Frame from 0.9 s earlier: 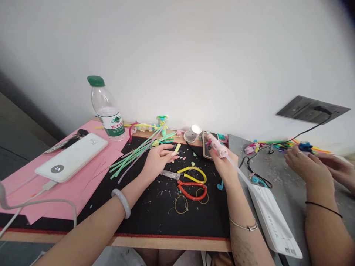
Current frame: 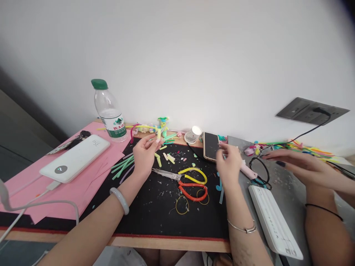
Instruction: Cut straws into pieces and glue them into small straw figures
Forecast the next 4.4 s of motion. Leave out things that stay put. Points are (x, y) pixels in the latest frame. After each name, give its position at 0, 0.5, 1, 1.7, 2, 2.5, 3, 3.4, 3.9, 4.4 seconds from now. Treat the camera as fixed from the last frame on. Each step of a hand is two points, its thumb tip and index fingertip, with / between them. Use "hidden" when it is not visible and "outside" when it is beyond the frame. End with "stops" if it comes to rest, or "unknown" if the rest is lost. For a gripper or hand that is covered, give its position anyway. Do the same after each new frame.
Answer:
short pale yellow straw piece: (159, 135) (161, 135) (172, 145) (176, 148) (178, 150) (180, 152) (180, 154) stops
short pale yellow straw piece: (158, 160) (158, 157) (183, 147) (182, 149) (181, 153) (181, 155) (181, 156) stops
left hand: (159, 140)/(156, 135) (161, 141)/(158, 136) (172, 148)/(170, 145) (176, 152)/(174, 149) (177, 153)/(176, 150) (179, 155)/(178, 152) (179, 156)/(179, 154) (180, 158)/(180, 155) stops
right hand: (222, 151)/(219, 145) (163, 163)/(161, 162) (190, 152)/(185, 147) (189, 151)/(186, 149) (187, 153)/(187, 153) (187, 153)/(188, 155) (187, 154)/(188, 155) (187, 153)/(189, 154) (188, 151)/(193, 150) (187, 151)/(187, 155)

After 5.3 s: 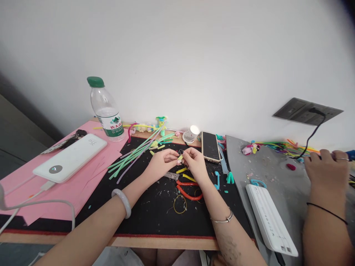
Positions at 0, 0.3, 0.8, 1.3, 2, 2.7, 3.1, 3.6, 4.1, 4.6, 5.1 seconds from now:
left hand: (182, 162)/(179, 157) (180, 161)/(178, 156) (177, 159)/(176, 155) (175, 158)/(176, 153) (173, 157)/(176, 156) (173, 158)/(175, 160) (174, 158)/(175, 156) (174, 158)/(174, 160) (173, 157)/(174, 159) (175, 160)/(175, 158) (177, 157)/(175, 157)
right hand: (183, 151)/(184, 156) (183, 152)/(184, 156) (182, 154)/(183, 156) (183, 152)/(182, 156) (181, 158)/(178, 156) (179, 158)/(177, 160) (180, 158)/(178, 158) (179, 159)/(177, 160) (180, 159)/(176, 156) (180, 158)/(177, 158) (183, 156)/(176, 156)

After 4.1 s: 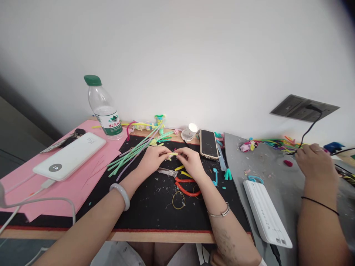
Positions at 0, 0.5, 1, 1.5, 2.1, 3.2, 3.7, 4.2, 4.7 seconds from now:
short pale yellow straw piece: (172, 154) (172, 155) (173, 157) (171, 152) (172, 162) hidden hidden (174, 154) (176, 156)
short pale yellow straw piece: (173, 155) (173, 155) (175, 157) (172, 153) (173, 164) hidden hidden (175, 155) (177, 157)
left hand: (171, 154)/(173, 156) (173, 157)/(174, 156) (175, 154)/(173, 154) (171, 151)/(170, 148) (174, 161)/(177, 161) (174, 161)/(176, 162) (175, 160)/(176, 160) (175, 154)/(175, 160) (180, 155)/(174, 164)
right hand: (178, 156)/(174, 153) (179, 156)/(175, 155) (181, 153)/(174, 153) (182, 153)/(179, 150) (187, 148)/(188, 159) (180, 150)/(180, 159) (182, 149)/(183, 157) (184, 148)/(183, 155) (180, 152)/(182, 160)

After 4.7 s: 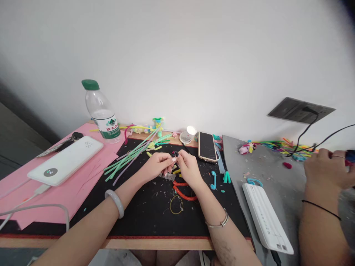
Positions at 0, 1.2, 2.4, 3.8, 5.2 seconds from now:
short pale yellow straw piece: (174, 160) (172, 157) (173, 162) (168, 150) (171, 157)
short pale yellow straw piece: (174, 160) (173, 158) (174, 163) (169, 151) (172, 158)
left hand: (177, 159)/(171, 168) (175, 156)/(171, 165) (172, 163)/(175, 161) (168, 153)/(169, 146) (172, 158)/(171, 159)
right hand: (178, 155)/(180, 164) (187, 150)/(186, 158) (186, 151)/(183, 157) (183, 151)/(180, 151) (177, 154)/(178, 157)

